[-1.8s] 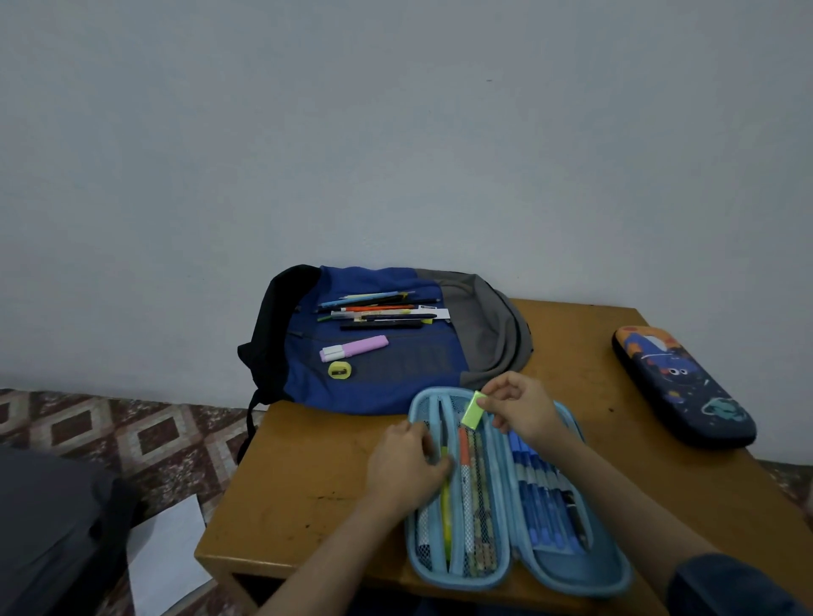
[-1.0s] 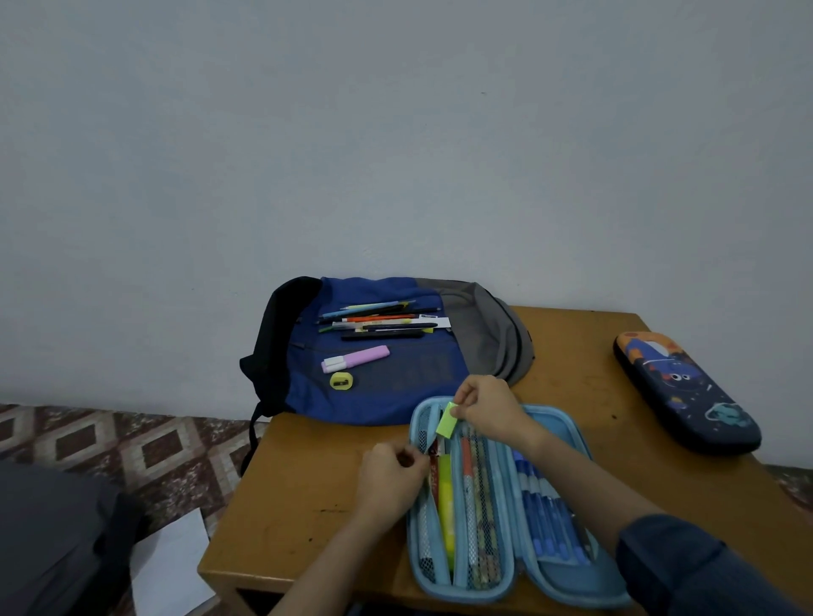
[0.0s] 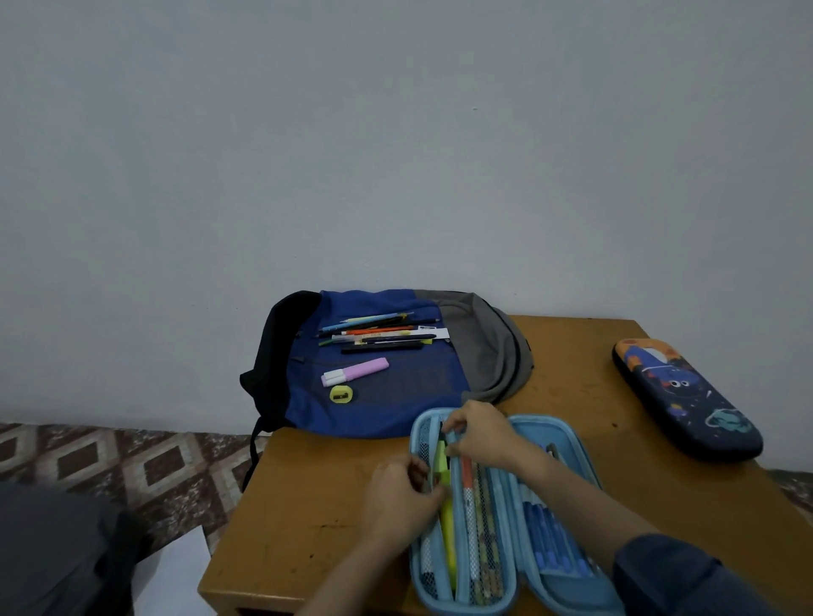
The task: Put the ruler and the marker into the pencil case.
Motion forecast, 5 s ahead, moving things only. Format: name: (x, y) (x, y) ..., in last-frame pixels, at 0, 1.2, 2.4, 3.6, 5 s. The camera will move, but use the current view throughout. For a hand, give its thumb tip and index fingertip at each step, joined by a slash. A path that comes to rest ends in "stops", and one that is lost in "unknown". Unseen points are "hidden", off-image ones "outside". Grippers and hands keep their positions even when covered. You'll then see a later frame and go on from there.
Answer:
yellow round pencil sharpener: (340, 394) (340, 394) (338, 394) (448, 425) hidden
blue pencil case with UFO print: (513, 513) (513, 514) (500, 486) (504, 498) (509, 501)
left hand: (447, 477)/(432, 470) (434, 480)/(433, 446) (325, 438)/(320, 400) (446, 445)/(431, 427) (433, 452)/(439, 419)
right hand: (441, 444)/(441, 423) (442, 453)/(441, 431) (349, 397)/(354, 385) (453, 420)/(451, 413) (446, 429)/(451, 438)

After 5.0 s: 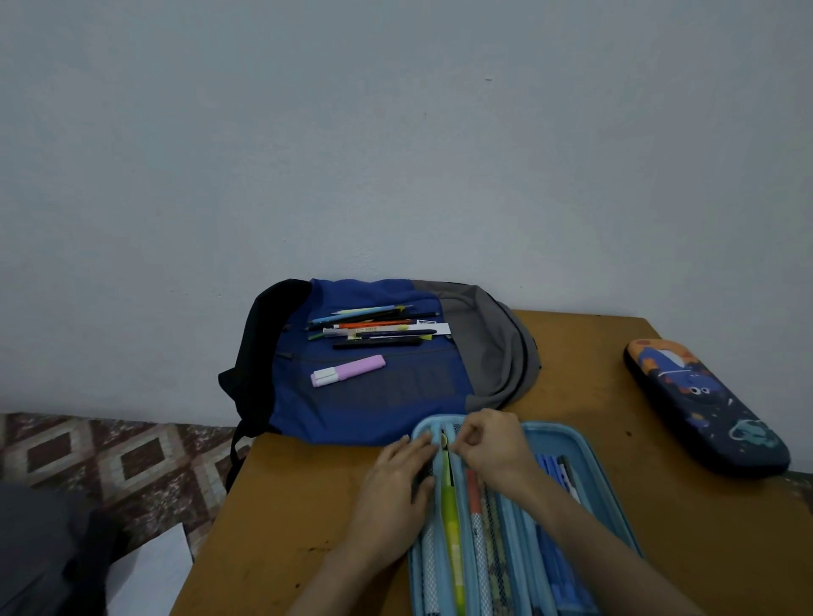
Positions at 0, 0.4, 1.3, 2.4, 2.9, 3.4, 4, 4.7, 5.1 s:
left hand: (435, 466)/(441, 427) (448, 492)/(442, 436) (441, 480)/(426, 434) (427, 479)/(421, 440) (424, 477)/(421, 440) (421, 476)/(420, 437) stops
right hand: (449, 437)/(454, 448) (451, 466)/(471, 459) (453, 467)/(445, 486) (451, 415)/(453, 433) (454, 422)/(458, 431) (453, 424)/(456, 428) (456, 422)/(459, 427) (457, 450)/(467, 450) (450, 492)/(464, 495)

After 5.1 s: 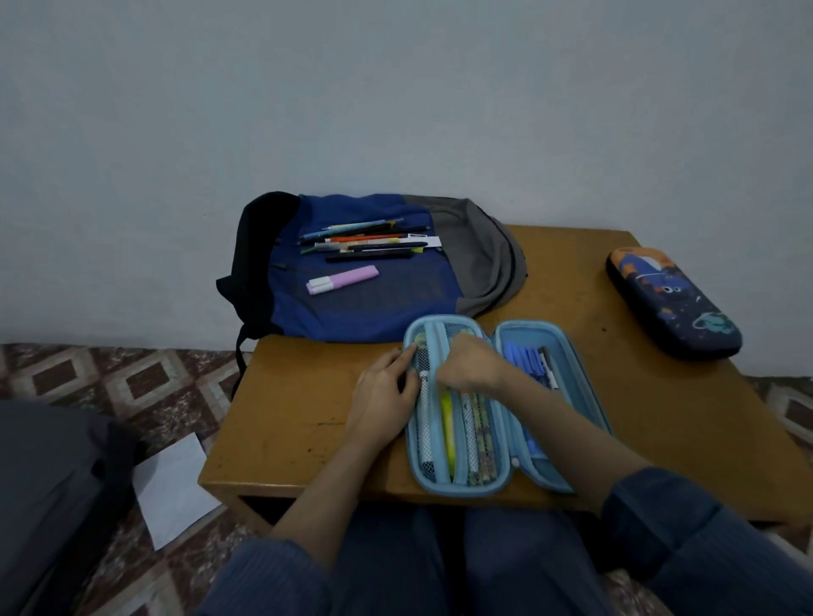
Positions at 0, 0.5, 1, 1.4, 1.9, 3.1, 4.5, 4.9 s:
left hand: (412, 366)/(411, 338) (425, 368)/(414, 337) (427, 368)/(413, 338) (427, 367)/(413, 336) (428, 369)/(412, 338) (427, 369)/(412, 338) (430, 372)/(412, 342) (432, 359)/(414, 331)
right hand: (442, 377)/(454, 375) (438, 365)/(459, 374) (447, 364)/(458, 365) (431, 366)/(450, 366) (451, 364)/(461, 369) (441, 373)/(459, 375) (456, 469)/(460, 477) (445, 424)/(459, 435)

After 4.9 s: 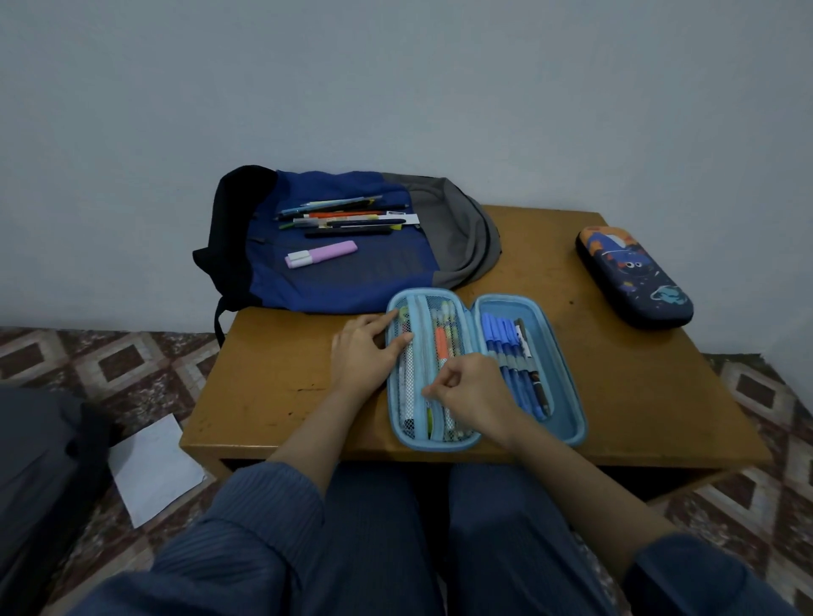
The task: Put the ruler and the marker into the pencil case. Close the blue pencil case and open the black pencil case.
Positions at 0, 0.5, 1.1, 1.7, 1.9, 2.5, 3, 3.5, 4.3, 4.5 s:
pink highlighter marker: (321, 254) (321, 254) (321, 254) (321, 254) (321, 254) (308, 258) (413, 241) (543, 343) (549, 361) (549, 361)
blue pencil case with UFO print: (483, 370) (481, 371) (479, 370) (478, 375) (478, 375) (478, 375) (478, 375) (478, 375) (493, 368) (511, 368)
left hand: (408, 328)/(392, 303) (410, 328)/(393, 304) (409, 329)/(392, 304) (363, 316)/(358, 298) (311, 306)/(300, 297) (305, 316)/(304, 320) (311, 316)/(305, 322) (380, 350)/(376, 352) (443, 331)/(438, 302) (497, 327)/(488, 282)
right hand: (420, 387)/(434, 396) (419, 405)/(449, 391) (421, 425)/(441, 399) (416, 373)/(442, 370) (398, 313)/(415, 325) (338, 274)/(308, 238) (398, 235)/(413, 231) (526, 333)/(555, 337) (562, 356)/(572, 368) (561, 371)/(571, 378)

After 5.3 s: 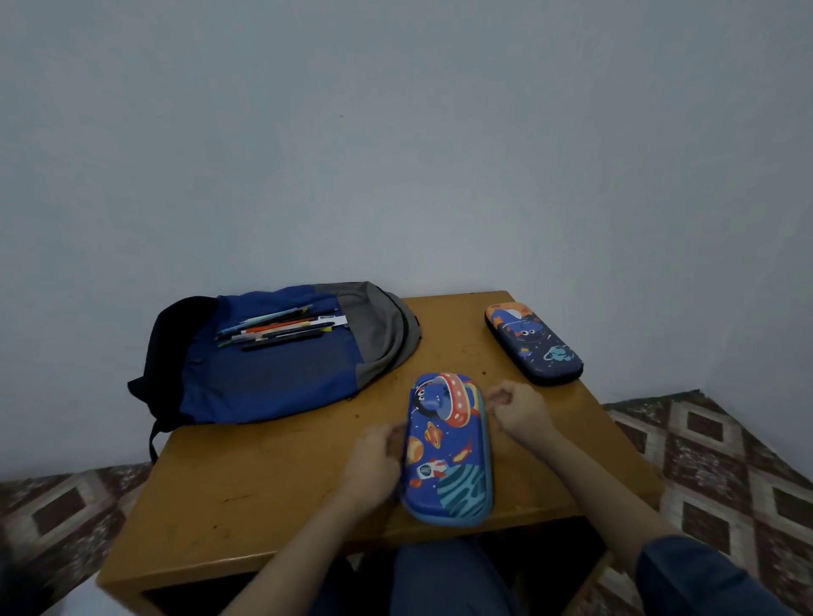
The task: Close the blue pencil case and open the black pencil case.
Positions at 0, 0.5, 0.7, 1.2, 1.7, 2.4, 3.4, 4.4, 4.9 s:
blue pencil case with UFO print: (447, 448) (446, 449) (425, 448) (430, 432) (434, 439) (402, 437) (390, 418) (391, 420) (460, 353)
left hand: (398, 446)/(408, 415) (388, 481)/(391, 481) (344, 433)/(346, 434) (336, 400)/(337, 407) (370, 420)/(376, 421) (337, 455)/(338, 458) (304, 453)/(307, 456) (369, 420)/(353, 427) (448, 373)/(438, 373)
right hand: (495, 400)/(486, 403) (414, 460)/(393, 434) (406, 478)/(382, 417) (404, 460)/(416, 392) (377, 418)/(441, 377) (409, 400)/(423, 412) (363, 458)/(360, 385) (393, 407)/(419, 417) (458, 372)/(477, 355)

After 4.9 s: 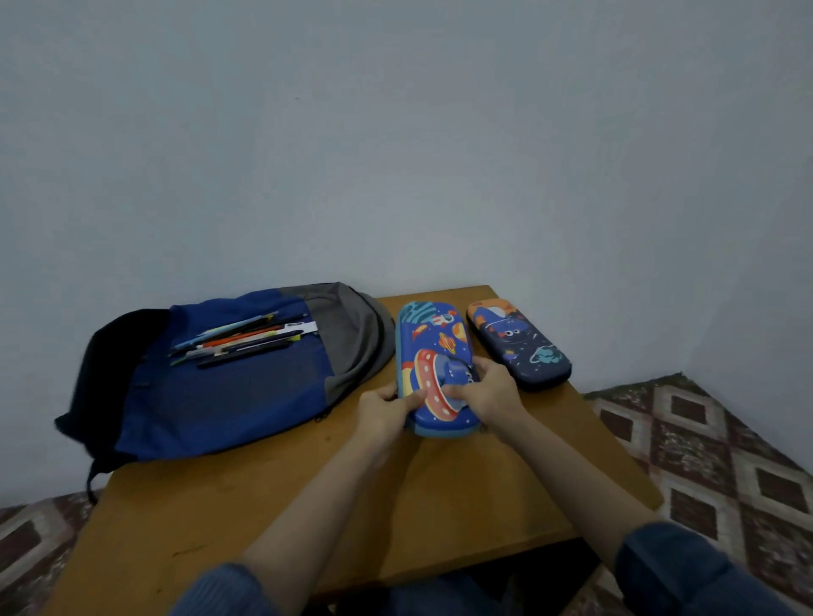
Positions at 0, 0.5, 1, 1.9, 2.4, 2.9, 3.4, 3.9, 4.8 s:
blue pencil case with UFO print: (438, 368) (457, 262) (364, 395) stops
black pencil case with dinosaur print: (518, 343) (518, 343) (519, 343) (370, 366) (357, 371) (407, 371) (346, 491) (396, 394) (399, 408)
left hand: (426, 389)/(416, 387) (430, 349)/(422, 360) (422, 352)/(406, 347) (381, 376)/(378, 377) (276, 406)/(330, 412) (307, 435)/(311, 433) (261, 389)/(264, 398) (264, 391)/(262, 401) (294, 418)/(295, 425)
right hand: (438, 385)/(457, 364) (442, 336)/(456, 322) (479, 343)/(501, 313) (354, 413)/(408, 349) (361, 373)/(357, 363) (394, 374)/(406, 370) (358, 492)/(338, 467) (488, 367)/(429, 374) (387, 407)/(386, 404)

